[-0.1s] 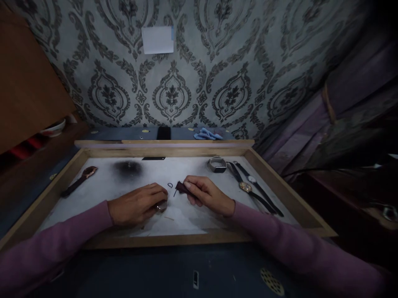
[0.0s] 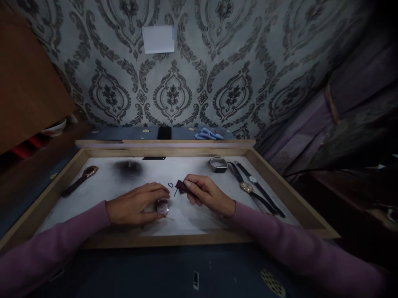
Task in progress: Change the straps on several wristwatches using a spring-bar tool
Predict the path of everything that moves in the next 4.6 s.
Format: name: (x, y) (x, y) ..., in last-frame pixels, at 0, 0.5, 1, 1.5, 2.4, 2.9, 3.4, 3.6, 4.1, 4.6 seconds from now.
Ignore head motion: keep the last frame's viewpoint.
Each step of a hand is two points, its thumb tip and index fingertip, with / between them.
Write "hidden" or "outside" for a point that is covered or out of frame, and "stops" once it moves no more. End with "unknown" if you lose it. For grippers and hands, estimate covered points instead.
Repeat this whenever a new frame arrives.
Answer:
dark brown leather strap piece: (183, 188) (181, 186) (186, 193) (189, 198) (192, 196) (193, 196) (193, 195) (194, 195) (190, 197) (187, 197)
left hand: (164, 210)/(173, 202) (177, 185)/(173, 186) (176, 187)/(172, 189) (178, 191)/(174, 193) (174, 177)/(174, 183) (175, 182)/(176, 185) (175, 181)/(176, 185) (178, 185)/(177, 184) (179, 183)/(175, 186) (174, 178)/(172, 180)
right hand: (183, 182)/(186, 195) (178, 179)/(180, 190) (175, 180)/(179, 187) (178, 182)/(183, 187) (178, 183)/(181, 190) (179, 183)/(183, 189) (179, 183)/(183, 191) (179, 183)/(185, 191) (175, 185)/(180, 192) (178, 181)/(181, 190)

